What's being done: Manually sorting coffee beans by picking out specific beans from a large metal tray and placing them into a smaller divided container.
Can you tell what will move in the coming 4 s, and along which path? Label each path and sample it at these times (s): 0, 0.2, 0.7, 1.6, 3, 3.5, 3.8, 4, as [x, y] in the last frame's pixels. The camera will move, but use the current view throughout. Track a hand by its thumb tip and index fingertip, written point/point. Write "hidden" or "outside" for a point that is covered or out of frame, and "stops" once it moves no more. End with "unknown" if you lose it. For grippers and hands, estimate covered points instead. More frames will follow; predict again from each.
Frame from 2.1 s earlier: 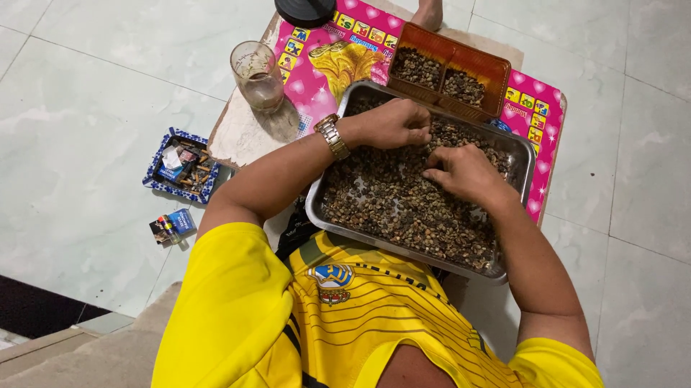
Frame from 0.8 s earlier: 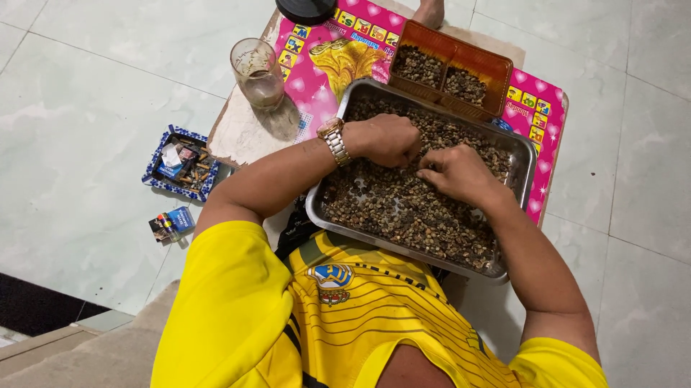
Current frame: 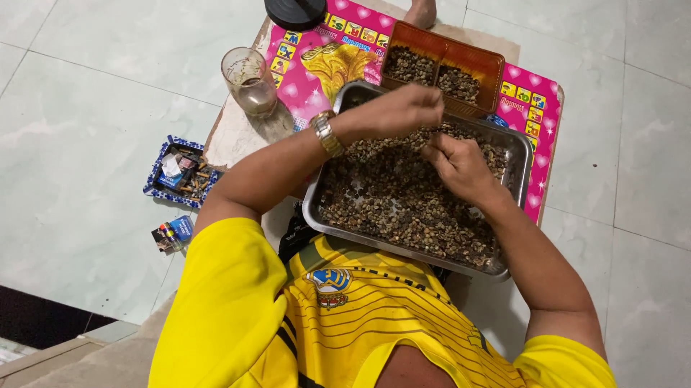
left hand: [442, 113]/[435, 124] [466, 34]/[456, 49] [431, 77]/[438, 83] [409, 160]/[401, 162] [403, 173]/[405, 169] [418, 146]/[409, 137] [410, 147]/[410, 143] [403, 153]/[404, 143]
right hand: [429, 144]/[427, 155] [426, 153]/[427, 157] [443, 129]/[440, 142] [422, 176]/[431, 163] [432, 129]/[435, 132] [417, 166]/[418, 158] [413, 170]/[419, 168] [409, 184]/[413, 174]

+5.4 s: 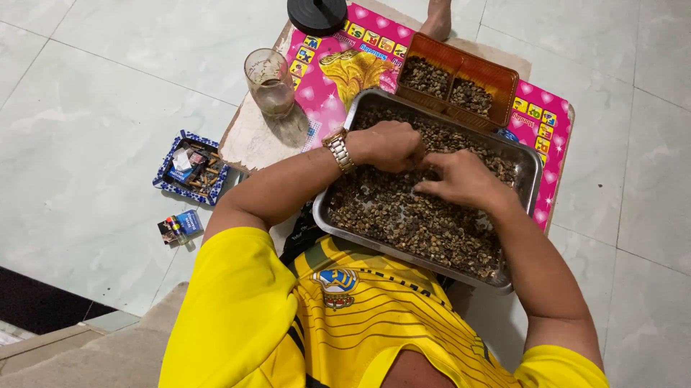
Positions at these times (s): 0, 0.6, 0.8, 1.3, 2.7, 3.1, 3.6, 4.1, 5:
left hand: [413, 165]/[407, 166] [410, 174]/[409, 174] [422, 152]/[419, 156] [425, 150]/[419, 152] [426, 138]/[415, 147] [423, 145]/[418, 148] [407, 172]/[409, 166] [419, 136]/[410, 138] [415, 175]/[409, 168]
right hand: [423, 187]/[424, 174] [421, 190]/[427, 186] [418, 195]/[428, 193] [413, 199]/[417, 195] [466, 138]/[459, 132] [425, 178]/[424, 164] [443, 146]/[446, 155] [432, 167]/[432, 169] [428, 177]/[428, 174]

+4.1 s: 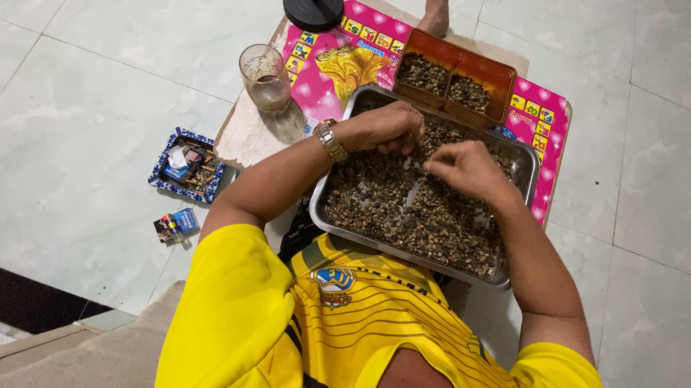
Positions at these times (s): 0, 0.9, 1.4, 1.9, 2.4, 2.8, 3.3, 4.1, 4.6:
left hand: [418, 134]/[409, 136] [413, 173]/[408, 166] [411, 159]/[403, 160] [424, 148]/[414, 157] [421, 137]/[410, 145] [416, 140]/[416, 140] [407, 167]/[405, 165] [427, 127]/[416, 135] [415, 148]/[416, 147]
right hand: [430, 165]/[430, 167] [426, 175]/[427, 172] [424, 174]/[426, 172] [423, 169]/[430, 175] [457, 143]/[454, 142] [434, 161]/[428, 158] [413, 187]/[414, 186] [411, 183]/[411, 169] [414, 179]/[419, 181]

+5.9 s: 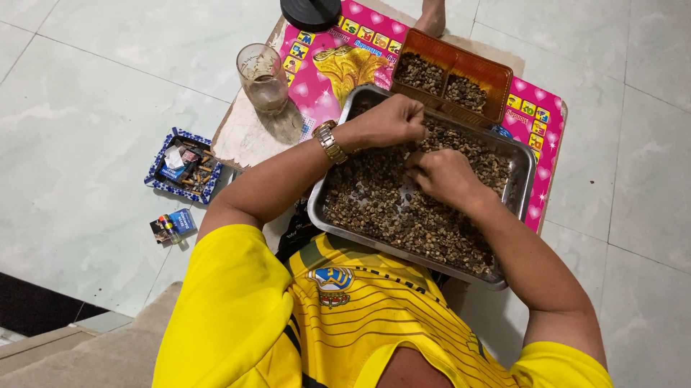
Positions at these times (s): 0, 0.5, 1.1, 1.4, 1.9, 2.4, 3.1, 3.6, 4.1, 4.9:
left hand: [418, 133]/[409, 135] [410, 161]/[414, 152] [414, 143]/[412, 146] [412, 141]/[413, 144] [406, 154]/[403, 156] [406, 175]/[404, 165] [412, 154]/[404, 146] [404, 152]/[400, 152] [432, 135]/[415, 143] [351, 217]/[349, 205]
right hand: [413, 170]/[413, 167] [449, 141]/[449, 147] [421, 169]/[427, 158] [416, 169]/[415, 166] [419, 176]/[422, 175] [436, 143]/[446, 160] [422, 169]/[422, 164] [427, 165]/[426, 162] [467, 112]/[459, 139] [452, 227]/[456, 203]

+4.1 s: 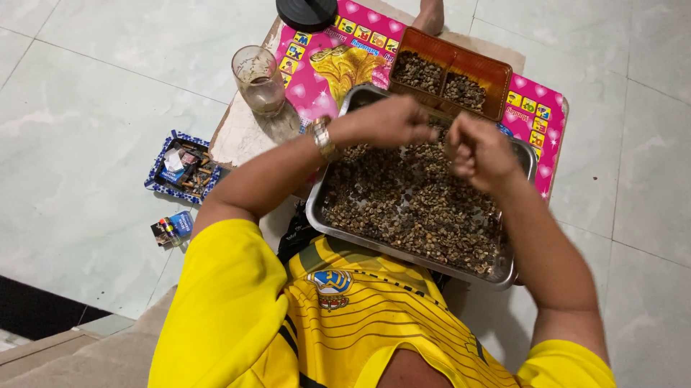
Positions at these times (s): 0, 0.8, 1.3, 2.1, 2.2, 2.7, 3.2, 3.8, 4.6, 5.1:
left hand: [429, 135]/[412, 144] [349, 219]/[347, 206] [391, 160]/[397, 164] [405, 142]/[401, 133] [407, 136]/[400, 120] [411, 148]/[423, 141] [425, 144]/[429, 142] [431, 126]/[423, 135] [407, 145]/[410, 139] [417, 137]/[416, 139]
right hand: [464, 112]/[456, 139] [451, 227]/[455, 203] [433, 200]/[439, 185] [441, 165]/[447, 154] [440, 158]/[450, 135] [433, 161]/[428, 151] [441, 140]/[440, 141] [438, 151]/[438, 148] [440, 155]/[436, 150] [434, 158]/[436, 154]

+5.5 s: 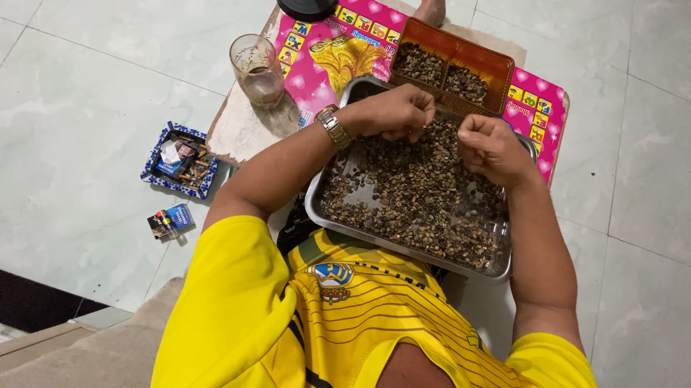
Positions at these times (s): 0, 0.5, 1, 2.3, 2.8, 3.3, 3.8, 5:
left hand: [419, 124]/[423, 126] [412, 138]/[404, 143] [416, 142]/[414, 142] [414, 150]/[415, 146] [424, 138]/[419, 141] [424, 113]/[420, 128] [413, 153]/[414, 148] [429, 127]/[421, 135]
right hand: [460, 130]/[463, 140] [438, 164]/[438, 159] [437, 164]/[438, 160] [448, 143]/[450, 148] [438, 154]/[440, 145] [444, 155]/[440, 154] [441, 151]/[442, 143] [480, 130]/[471, 128]

